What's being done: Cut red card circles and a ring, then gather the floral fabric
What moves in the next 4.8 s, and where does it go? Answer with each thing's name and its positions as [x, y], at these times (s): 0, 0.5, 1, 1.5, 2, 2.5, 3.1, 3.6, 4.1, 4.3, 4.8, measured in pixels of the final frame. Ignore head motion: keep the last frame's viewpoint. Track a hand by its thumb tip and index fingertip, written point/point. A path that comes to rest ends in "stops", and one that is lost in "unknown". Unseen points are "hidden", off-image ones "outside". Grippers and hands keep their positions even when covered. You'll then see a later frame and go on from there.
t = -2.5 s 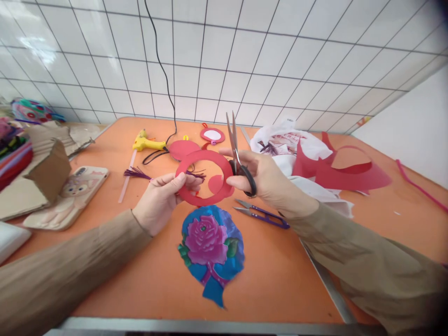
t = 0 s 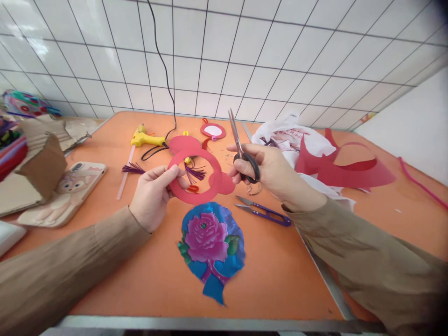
red card ring: [195, 176] [163, 156] [185, 178] [202, 245] [213, 213] [208, 113] [196, 94] [197, 95] [200, 97] [200, 96] [203, 100]
black-handled scissors: [241, 152] [231, 178] [220, 199] [214, 211] [213, 211] [226, 181] [193, 182] [149, 209] [145, 213] [142, 211] [147, 212]
left hand: [181, 167]/[184, 175] [144, 142]/[155, 149] [166, 153]/[169, 168] [190, 206]/[189, 233] [193, 178]/[195, 196] [181, 90]/[195, 99] [161, 70]/[178, 76] [164, 60]/[177, 76] [168, 65]/[182, 78] [168, 66]/[183, 77] [176, 72]/[190, 83]
right hand: [229, 162]/[225, 150] [226, 198]/[235, 190] [227, 206]/[220, 202] [225, 215]/[212, 209] [215, 215]/[213, 216] [220, 188]/[232, 184] [200, 191]/[207, 185] [155, 220]/[160, 215] [153, 222]/[157, 219] [150, 225]/[153, 222] unknown

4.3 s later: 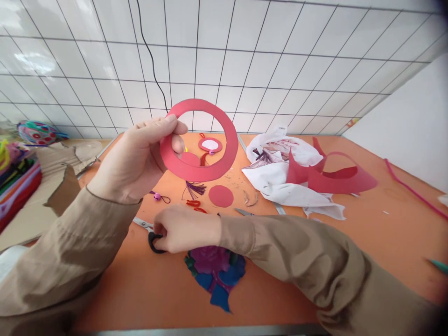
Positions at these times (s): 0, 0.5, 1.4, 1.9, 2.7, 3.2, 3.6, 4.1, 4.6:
red card ring: [199, 140] [202, 146] [198, 145] [194, 148] [214, 188] [213, 183] [214, 183] [194, 176] [198, 236]
blue fabric with pink flower: [216, 264] [216, 264] [212, 245] [212, 238] [229, 192] [224, 184] [223, 184] [240, 178] [241, 178]
left hand: [172, 119]/[185, 131] [179, 123]/[191, 134] [176, 120]/[189, 134] [178, 134]/[186, 141] [201, 170]/[202, 177] [208, 166]/[207, 170] [209, 167]/[207, 171] [183, 170]/[184, 172] [206, 221]/[198, 223]

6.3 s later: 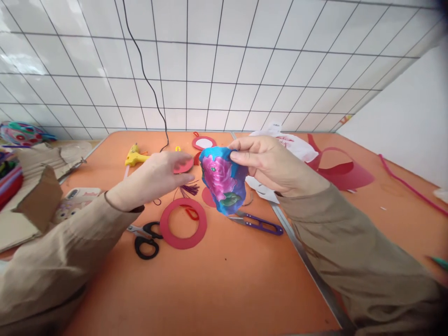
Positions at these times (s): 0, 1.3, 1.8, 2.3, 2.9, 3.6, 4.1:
blue fabric with pink flower: [223, 179] [184, 183] [187, 179] [197, 184] [196, 228] [194, 236] [207, 195]
right hand: [226, 157]/[224, 159] [205, 172]/[192, 160] [211, 159]/[197, 164] unknown

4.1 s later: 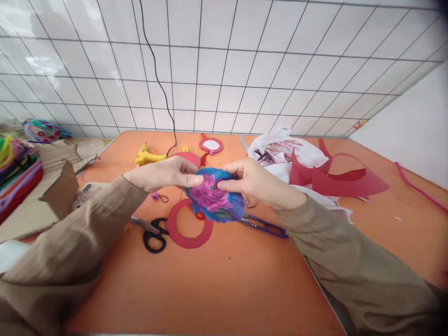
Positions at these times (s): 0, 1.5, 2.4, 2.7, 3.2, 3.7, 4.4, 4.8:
blue fabric with pink flower: [215, 194] [209, 170] [211, 175] [208, 179] [213, 182] [210, 188] [211, 194] [213, 188]
right hand: [214, 186]/[216, 189] [220, 169]/[216, 159] [221, 162]/[225, 166] [220, 164]/[224, 169] [227, 154]/[224, 173] [217, 174]/[221, 178] [218, 179]/[219, 183] [217, 174]/[221, 177]

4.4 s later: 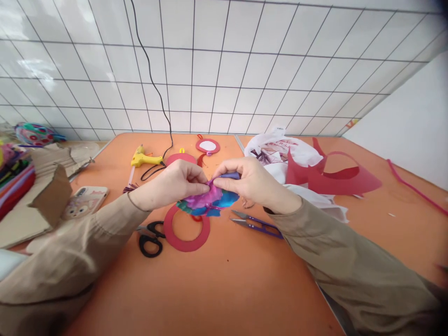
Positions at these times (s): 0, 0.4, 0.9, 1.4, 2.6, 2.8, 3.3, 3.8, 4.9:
blue fabric with pink flower: [207, 196] [209, 190] [212, 188] [213, 185] [212, 188] [213, 188] [213, 187] [206, 187] [208, 188]
left hand: [209, 189]/[207, 192] [208, 181]/[203, 185] [213, 177]/[209, 183] [212, 180]/[205, 186] [210, 183]/[207, 187] [209, 183]/[207, 190] [204, 183]/[204, 191] [206, 175]/[204, 184] [209, 169]/[210, 178]
right hand: [214, 181]/[215, 185] [212, 176]/[216, 178] [220, 158]/[220, 173] [216, 170]/[217, 171] [216, 172]/[220, 173] [217, 171]/[223, 173] [216, 171]/[220, 174] [211, 180]/[209, 182] [210, 186]/[201, 184]

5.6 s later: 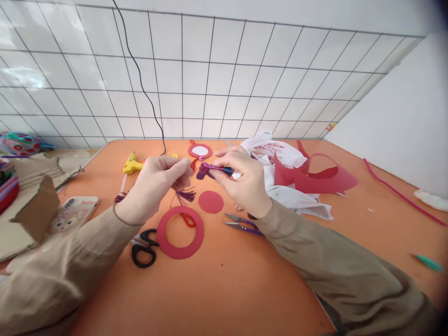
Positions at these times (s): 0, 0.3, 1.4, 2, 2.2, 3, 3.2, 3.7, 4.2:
blue fabric with pink flower: [212, 171] [206, 174] [214, 166] [211, 171] [212, 171] [202, 175] [204, 182] [206, 176] [208, 181]
left hand: [195, 161]/[196, 180] [206, 168]/[210, 195] [214, 187]/[211, 184] [209, 182]/[206, 187] [200, 163]/[212, 183] [192, 160]/[194, 159] [197, 166]/[200, 164] [206, 182]/[209, 175] [206, 179]/[208, 181]
right hand: [211, 169]/[210, 173] [211, 183]/[207, 190] [208, 177]/[211, 169] [213, 177]/[206, 179] [218, 175]/[212, 186] [240, 158]/[222, 141] [213, 175]/[202, 148] [210, 176]/[207, 172] [210, 172]/[212, 178]

